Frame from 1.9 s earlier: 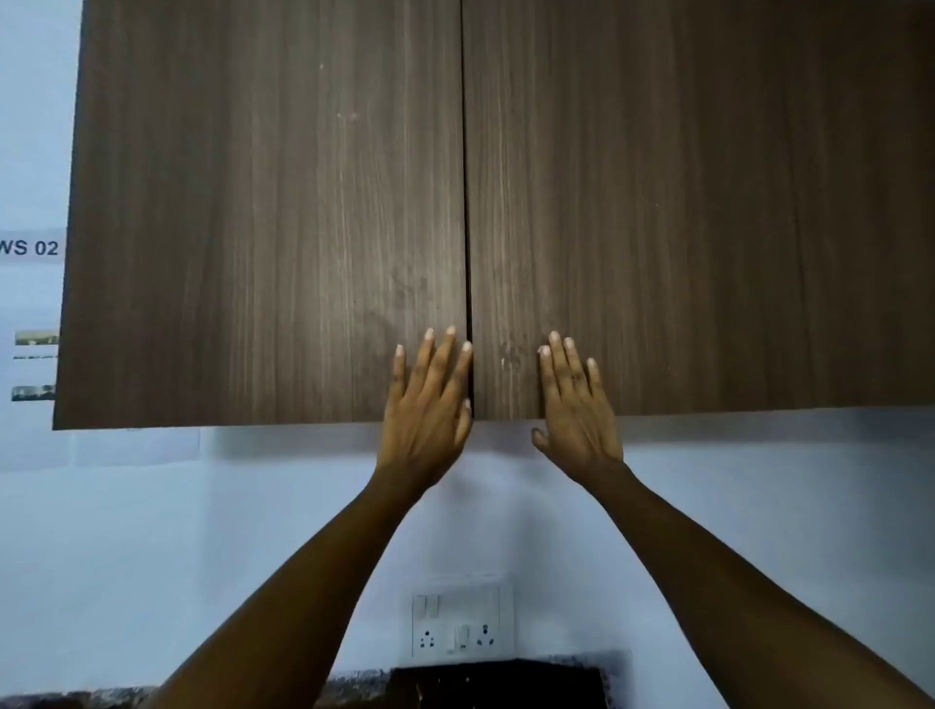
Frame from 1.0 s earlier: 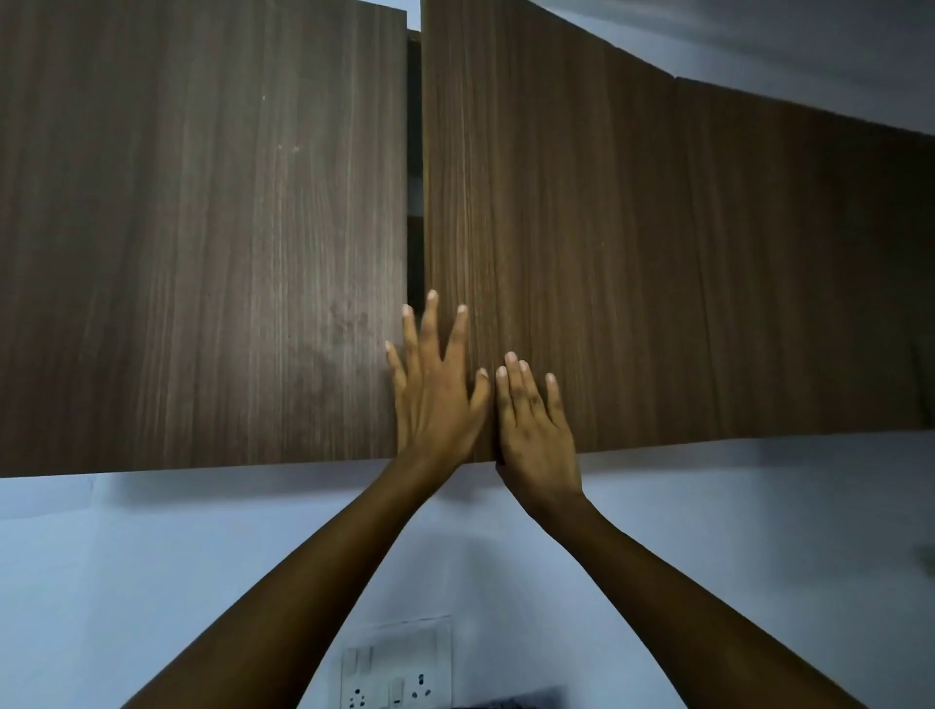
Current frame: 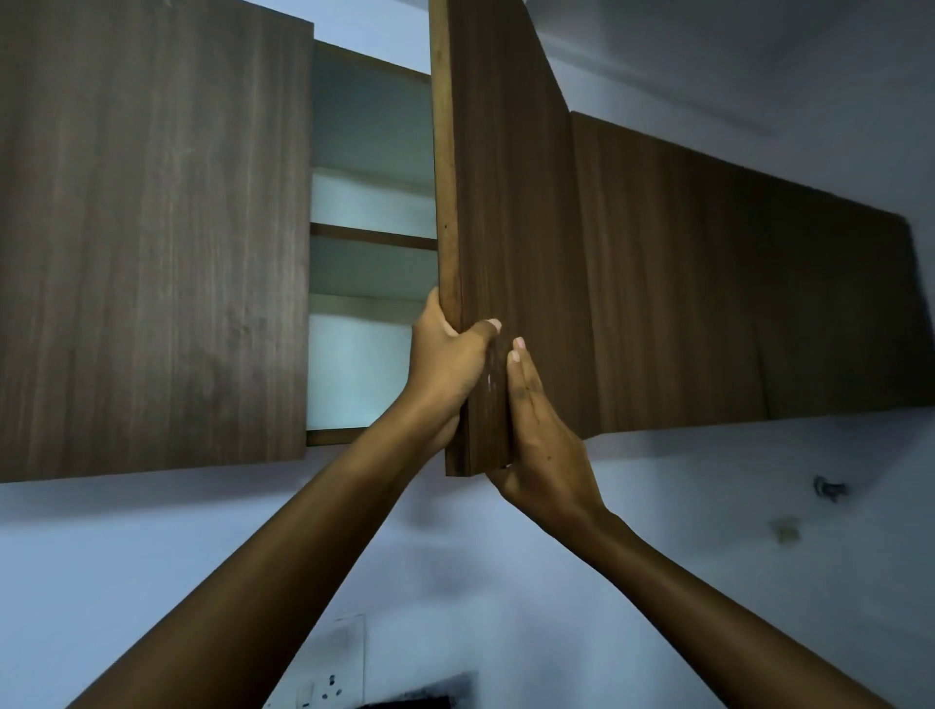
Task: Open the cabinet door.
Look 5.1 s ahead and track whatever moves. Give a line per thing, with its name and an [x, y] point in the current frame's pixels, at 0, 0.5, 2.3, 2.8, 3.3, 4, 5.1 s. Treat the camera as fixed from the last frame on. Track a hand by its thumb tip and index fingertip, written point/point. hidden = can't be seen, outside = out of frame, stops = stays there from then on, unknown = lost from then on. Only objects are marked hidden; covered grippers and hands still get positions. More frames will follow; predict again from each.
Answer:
wooden cabinet door with white inner face: [511, 249] [548, 225] hidden hidden [580, 263] stops
wooden cabinet door with white inner face: [153, 234] [153, 234] [153, 234] [153, 234] [153, 234] [153, 234] outside
left hand: [493, 312]/[468, 279] [582, 325]/[542, 258] unknown
right hand: [481, 445]/[515, 346] [525, 439]/[579, 338] unknown

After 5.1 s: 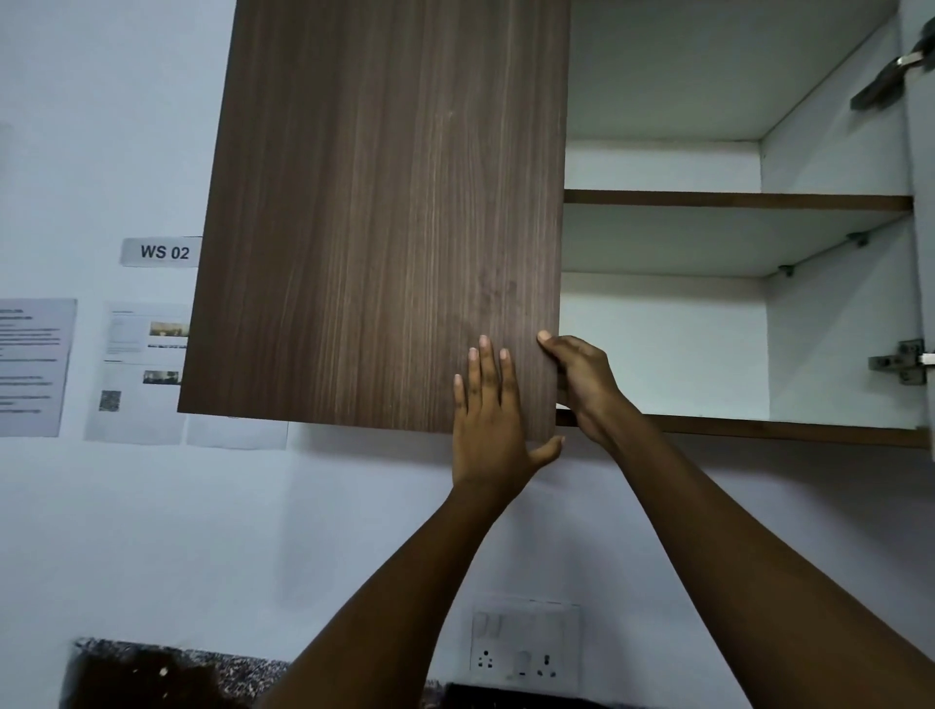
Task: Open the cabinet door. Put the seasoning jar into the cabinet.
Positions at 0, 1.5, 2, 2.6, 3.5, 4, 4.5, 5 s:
wooden cabinet door with white inner face: [383, 208] outside hidden hidden outside outside outside hidden
left hand: [565, 430]/[499, 341] [174, 469]/[180, 242] outside outside outside outside outside unknown
right hand: [539, 332]/[532, 348] [201, 180]/[281, 237] outside outside outside outside outside unknown

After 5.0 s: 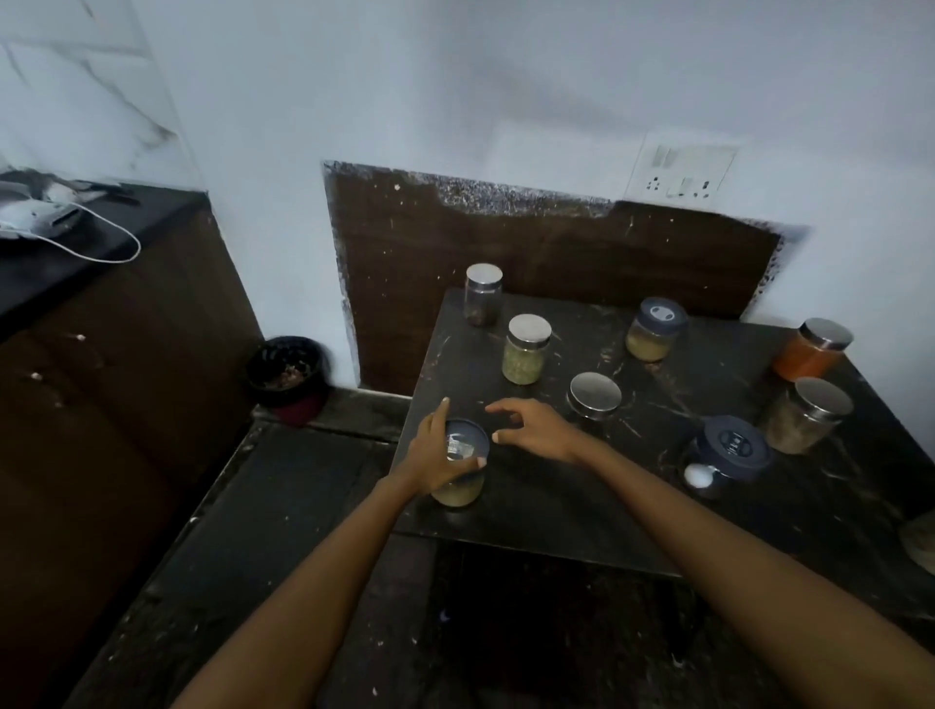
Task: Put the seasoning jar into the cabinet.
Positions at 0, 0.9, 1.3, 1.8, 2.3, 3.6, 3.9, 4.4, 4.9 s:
grey-lidded garam masala jar: [460, 465] [497, 455] [537, 421] [577, 395] [593, 387] [621, 386] [635, 376] [724, 287] [784, 88]
left hand: [481, 462]/[443, 402] [501, 452]/[472, 407] [510, 382]/[510, 388] [544, 360]/[525, 352] [578, 342]/[545, 346] [560, 334]/[599, 358] [572, 333]/[613, 354] [650, 246]/[681, 282] [699, 49]/[721, 98]
right hand: [492, 436]/[485, 405] [542, 456]/[530, 415] [579, 448]/[559, 440] [613, 425]/[597, 410] [610, 431]/[620, 398] [636, 420]/[631, 411] [639, 421]/[643, 406] [730, 333]/[709, 320] [766, 155]/[753, 133]

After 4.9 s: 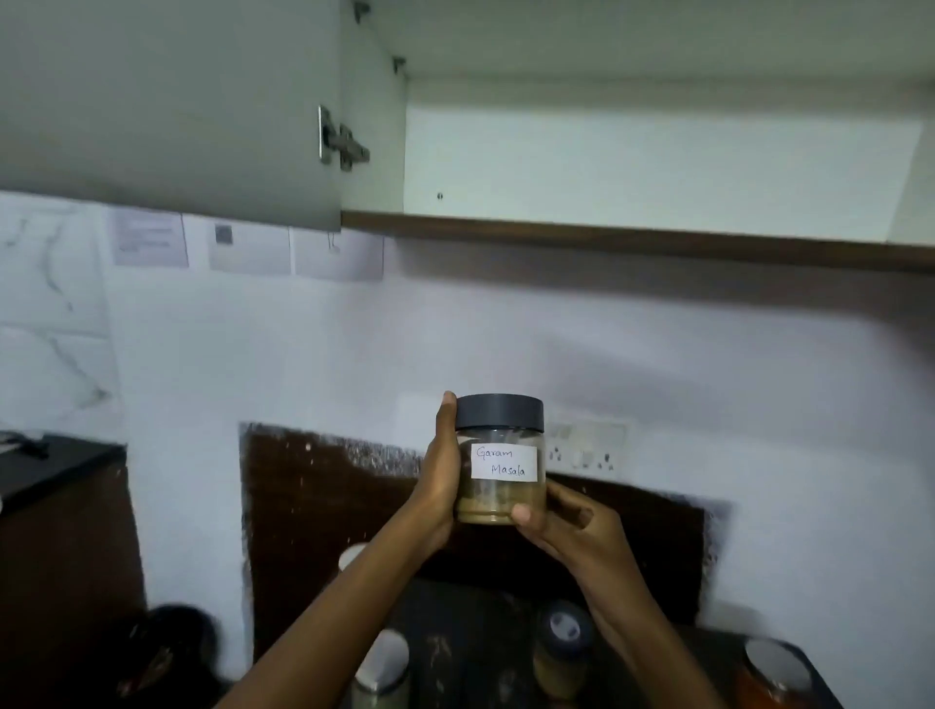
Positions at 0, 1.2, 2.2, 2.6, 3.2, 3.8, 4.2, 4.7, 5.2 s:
grey-lidded garam masala jar: [500, 459] [389, 170] stops
steel-lidded black pepper jar: outside outside outside outside outside outside [457, 703] [455, 693] [449, 690]
left hand: [456, 397]/[506, 429] [402, 239]/[358, 189] [403, 404]/[419, 404] [399, 615]/[411, 614] outside outside outside [410, 707]/outside outside
right hand: [512, 518]/[514, 481] [389, 200]/[409, 210] [417, 417]/[410, 404] [410, 630]/[401, 605] outside [468, 689]/[470, 673] [486, 651]/[484, 653] [494, 651]/[479, 638] [489, 644]/[473, 629]

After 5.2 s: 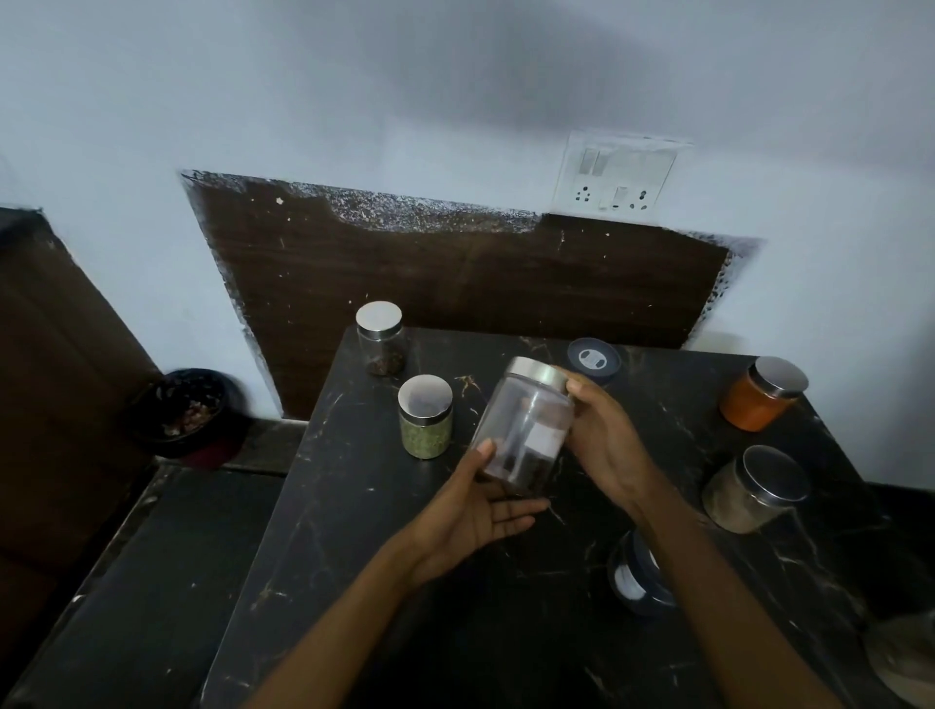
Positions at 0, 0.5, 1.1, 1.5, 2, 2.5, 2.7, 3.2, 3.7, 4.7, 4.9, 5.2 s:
steel-lidded black pepper jar: [524, 425] [516, 424] [523, 420] [535, 407] [548, 264] outside outside outside outside outside hidden hidden
left hand: [506, 452]/[525, 452] [514, 453]/[515, 442] [513, 442]/[515, 434] [523, 428]/[523, 422] [516, 289]/[528, 284] outside outside outside outside [691, 127]/[692, 137] [704, 262]/[703, 264] [691, 377]/[691, 388]
right hand: [563, 385]/[539, 373] [554, 382]/[535, 369] [552, 383]/[539, 367] [552, 372]/[549, 354] [570, 225]/[572, 208] outside outside outside outside [694, 133]/[689, 119] [717, 267]/[711, 251] [708, 381]/[701, 365]

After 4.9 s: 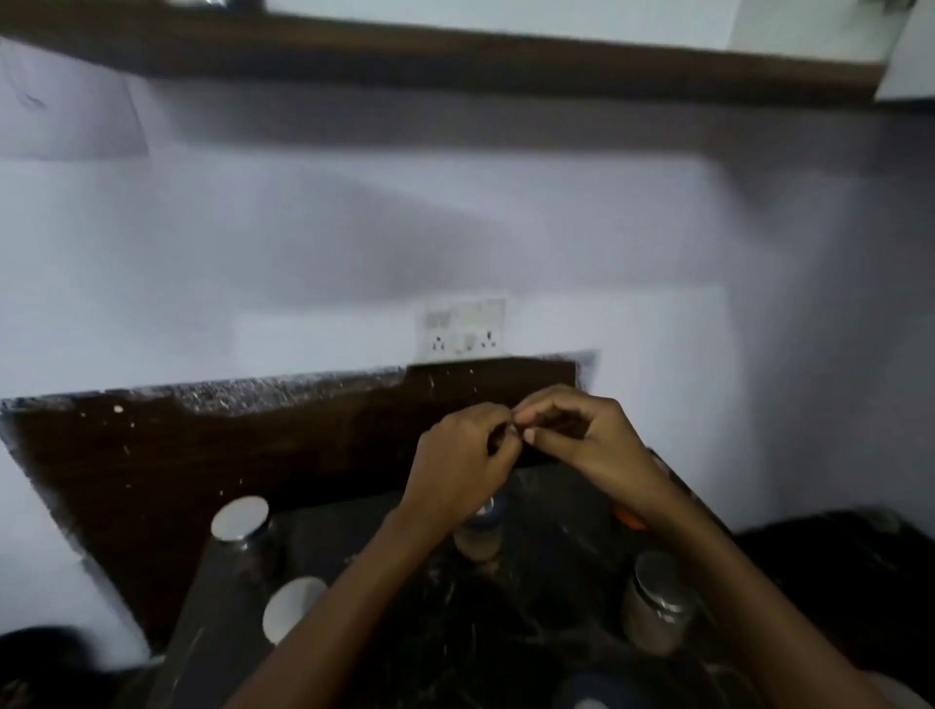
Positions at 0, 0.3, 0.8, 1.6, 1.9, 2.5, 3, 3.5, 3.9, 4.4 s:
grey-lidded black pepper jar with white spoon: [592, 694] [592, 694] outside [550, 670] [546, 669] [525, 653] [535, 652] [536, 648] [543, 655] [525, 624]
left hand: [514, 431]/[517, 430] [545, 533]/[550, 543] outside/[537, 703] [522, 690]/[511, 654] [513, 693]/[518, 666] [506, 673]/[515, 673] [486, 653]/[533, 673] [489, 653]/[538, 675] [531, 684]/[517, 648] [507, 663]/[523, 647]
right hand: [525, 435]/[515, 423] [558, 536]/[547, 521] outside/[565, 682] [568, 606]/[556, 610] [563, 598]/[548, 607] [559, 613]/[549, 599] [562, 619]/[555, 596] [574, 609]/[550, 585] [557, 606]/[551, 587] [553, 586]/[534, 568]

